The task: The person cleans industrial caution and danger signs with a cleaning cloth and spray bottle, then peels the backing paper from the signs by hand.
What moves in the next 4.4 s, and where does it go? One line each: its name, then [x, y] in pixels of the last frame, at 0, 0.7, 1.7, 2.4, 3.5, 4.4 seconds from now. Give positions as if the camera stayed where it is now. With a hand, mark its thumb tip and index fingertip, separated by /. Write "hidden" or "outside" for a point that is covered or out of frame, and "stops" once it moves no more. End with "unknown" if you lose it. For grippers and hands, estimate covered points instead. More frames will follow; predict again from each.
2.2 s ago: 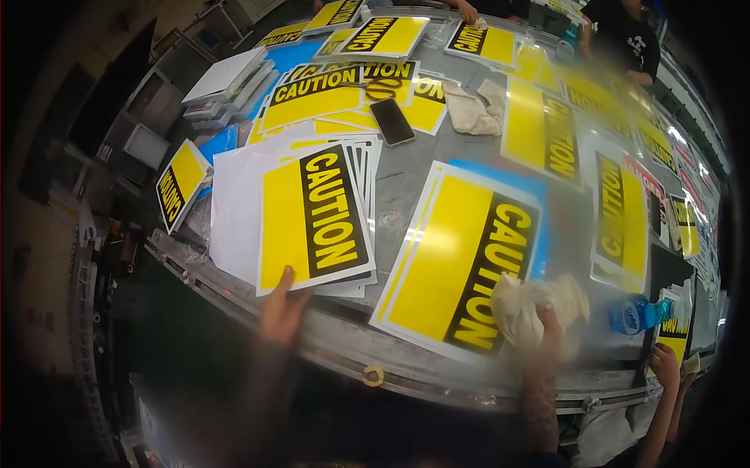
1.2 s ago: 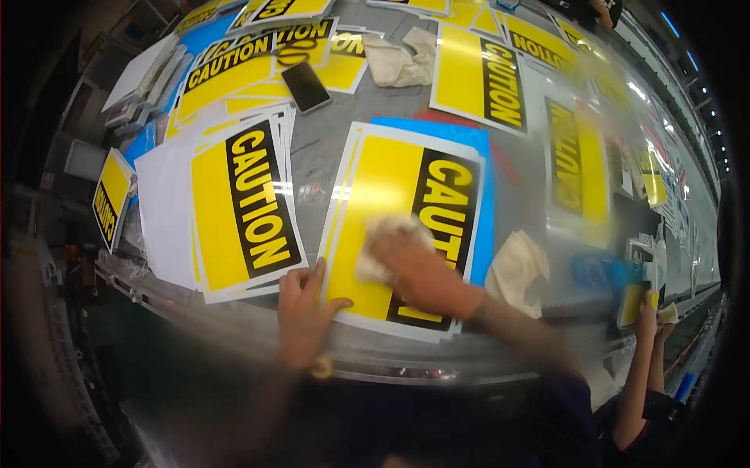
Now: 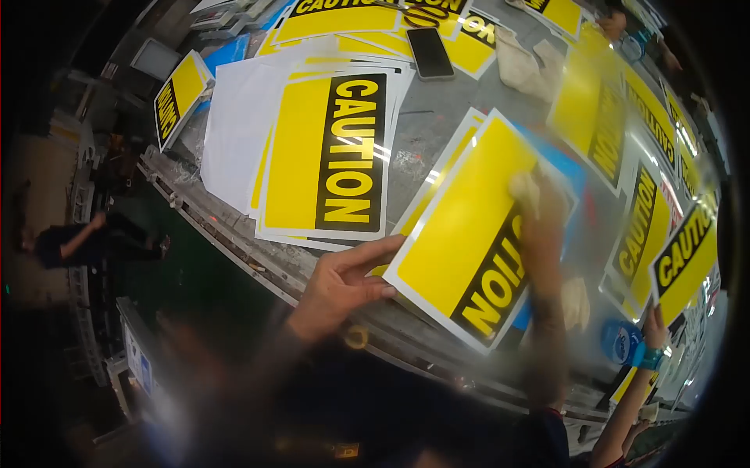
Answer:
white cleaning cloth: [530, 191] [530, 188] [527, 196] [423, 218] [539, 170] [423, 284]
yellow caution sign: [480, 228] [477, 234] [478, 227] [487, 211] [470, 215] [474, 211]
left hand: [393, 297]/[401, 238] [398, 270]/[404, 225] [398, 272]/[407, 246] [401, 245]/[405, 237] [415, 274]/[419, 252] [411, 247]/[433, 255]
right hand: [528, 203]/[537, 174] [528, 200]/[538, 172] [521, 205]/[526, 176] [439, 215]/[427, 187] [531, 197]/[534, 165] [418, 319]/[411, 284]

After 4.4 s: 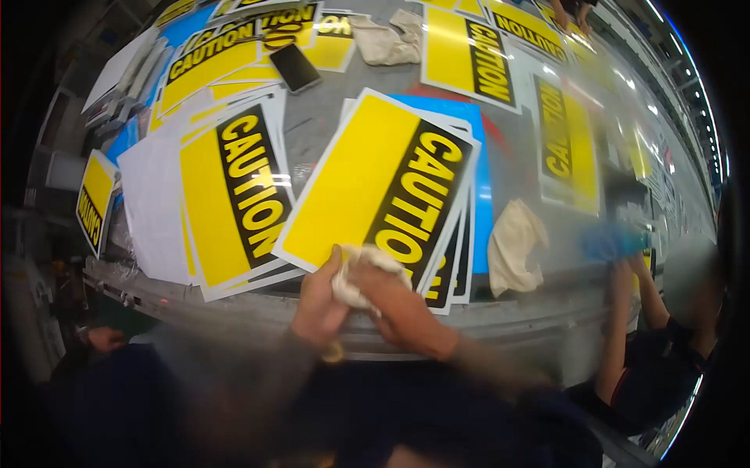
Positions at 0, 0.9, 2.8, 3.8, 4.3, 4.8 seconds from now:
white cleaning cloth: [363, 274] [462, 225] hidden [478, 179] [451, 176] [430, 175]
yellow caution sign: [381, 187] [212, 206] [214, 201] [233, 197] hidden hidden
left hand: [337, 246]/[363, 244] [205, 264]/[209, 250] [225, 270]/[232, 258] [331, 264]/[301, 204] unknown
right hand: [377, 308]/[351, 279] [471, 225]/[460, 210] [319, 65]/[313, 44] [496, 190]/[487, 161] unknown

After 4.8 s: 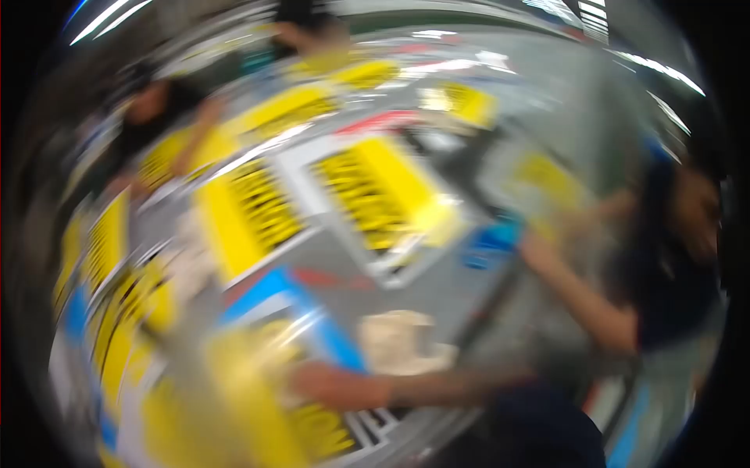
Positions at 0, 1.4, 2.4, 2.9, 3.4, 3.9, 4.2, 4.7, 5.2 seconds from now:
white cleaning cloth: [279, 372] [284, 403] [272, 399] [267, 398] [293, 431] [265, 340] [324, 418] [345, 433] [315, 438]
yellow caution sign: [281, 392] [194, 436] stops
left hand: outside/[263, 459] [272, 462]/[270, 446] [311, 453]/[304, 442] [294, 449]/[288, 437] [282, 454]/[277, 443] [286, 455]/[279, 445] stops
right hand: [314, 395]/[288, 388] [311, 418]/[278, 413] [225, 368]/[210, 358] [288, 401]/[257, 395] [313, 417]/[279, 424] [293, 364]/[264, 350] [346, 425]/[321, 427] [360, 431]/[334, 436] [325, 425]/[300, 423]

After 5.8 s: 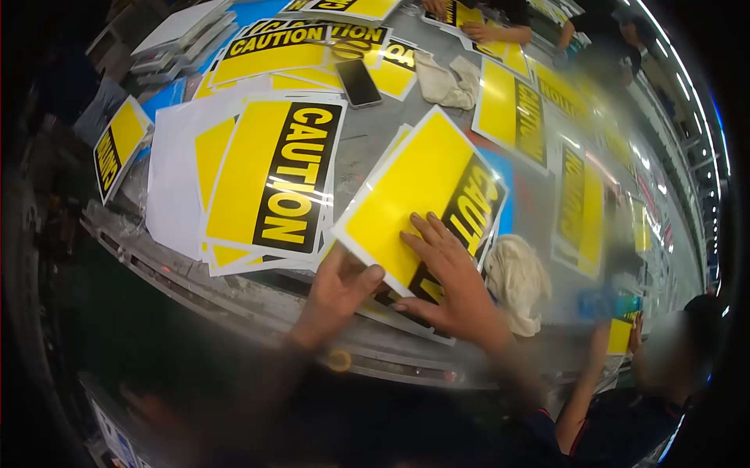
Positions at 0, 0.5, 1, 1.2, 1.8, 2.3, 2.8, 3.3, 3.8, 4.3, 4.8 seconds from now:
white cleaning cloth: [516, 275] [516, 275] [516, 275] [516, 275] [516, 275] [516, 275] [516, 275] [540, 248] [452, 206] [415, 215] [465, 207]
yellow caution sign: [424, 201] [428, 182] [439, 197] [458, 210] [438, 219] [428, 205] [435, 220] [427, 221] [423, 216] [426, 213] [427, 219]
left hand: [381, 266]/[372, 226] [412, 254]/[395, 192] [396, 256]/[384, 216] [350, 287]/[343, 287] [375, 272]/[380, 258] [381, 279]/[370, 252] [380, 274]/[369, 249] [385, 278]/[374, 254] [380, 274]/[375, 257] [376, 277]/[370, 265] [377, 274]/[369, 258]
right hand: [405, 297]/[413, 234] [417, 277]/[420, 212] [434, 266]/[430, 217] [426, 281]/[425, 243] [635, 313]/[643, 313] [525, 287]/[527, 257] [616, 288]/[626, 280] [543, 256]/[554, 240] [446, 245]/[440, 221] [431, 227]/[420, 192] [447, 248]/[443, 216]

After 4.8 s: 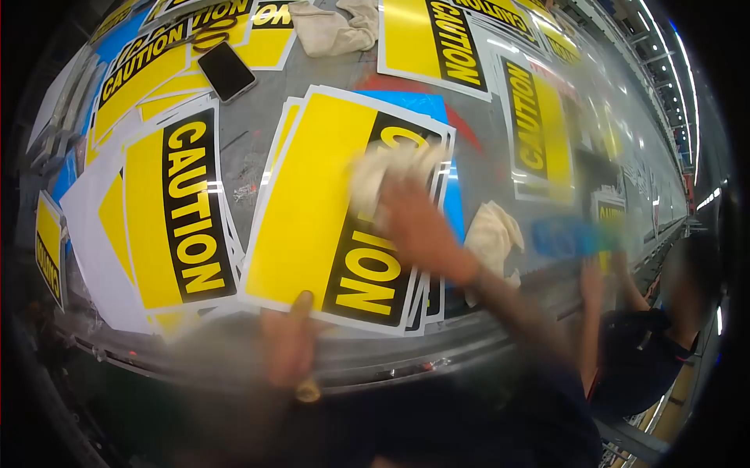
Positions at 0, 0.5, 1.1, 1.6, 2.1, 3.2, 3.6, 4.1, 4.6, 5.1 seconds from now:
white cleaning cloth: [389, 178] [388, 242] [298, 261] [285, 274] [334, 102] [360, 170] [434, 132] [475, 80] [421, 119] [494, 117]
yellow caution sign: [346, 208] [344, 205] [344, 196] [343, 195] [340, 214] [330, 211] [335, 211] [332, 220] [317, 228] [322, 227]
left hand: [307, 297]/[296, 275] [309, 299]/[296, 275] [310, 299]/[299, 272] [315, 314]/[303, 276] [315, 310]/[300, 271] [311, 300]/[301, 274] [313, 299]/[304, 275] [309, 313]/[299, 285] [301, 321]/[288, 292] [301, 322]/[285, 294]
right hand: [381, 234]/[364, 198] [410, 275]/[385, 245] [329, 257]/[303, 239] [323, 306]/[274, 289] [332, 161]/[317, 138] [370, 196]/[361, 162] [424, 173]/[421, 140] [470, 95]/[470, 68] [441, 135]/[427, 109] [491, 127]/[482, 103]

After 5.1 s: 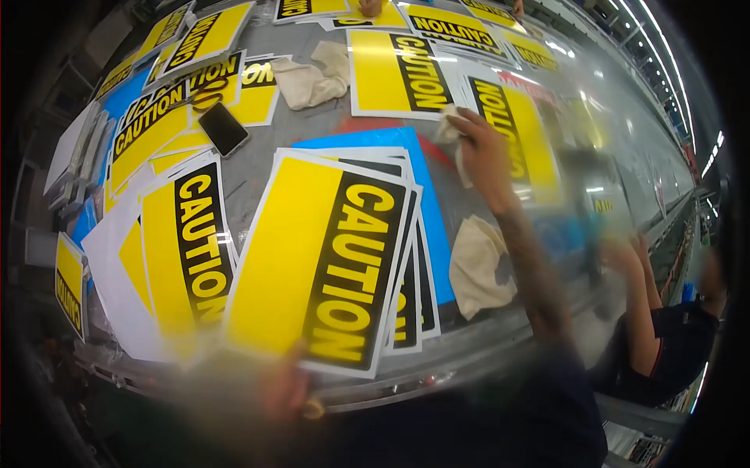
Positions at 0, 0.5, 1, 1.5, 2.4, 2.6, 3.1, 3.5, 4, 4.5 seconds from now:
white cleaning cloth: [452, 135] [439, 134] [482, 185] [338, 264] [358, 227] [356, 229] [359, 223] [297, 308] [343, 211] [339, 207]
yellow caution sign: [319, 260] [210, 263] [173, 266] [180, 276] stops
yellow caution sign: hidden [320, 296] [320, 296] [333, 277] [315, 267] [319, 264] [336, 270] [333, 254] [317, 253] [319, 247]
left hand: [303, 344]/[289, 321] [219, 364]/[194, 335] [148, 352]/[180, 358] [295, 314]/[247, 257] [266, 320]/[238, 287] [281, 305]/[244, 278] [265, 312]/[253, 289] [289, 318]/[286, 293] stops
right hand: [456, 144]/[442, 124] [456, 138]/[443, 119] [519, 197]/[505, 169] [375, 291]/[357, 268] [395, 246]/[388, 224] [393, 245]/[385, 225] [390, 242]/[375, 220] [343, 323]/[315, 314] [334, 282]/[316, 260] [340, 263]/[319, 235]

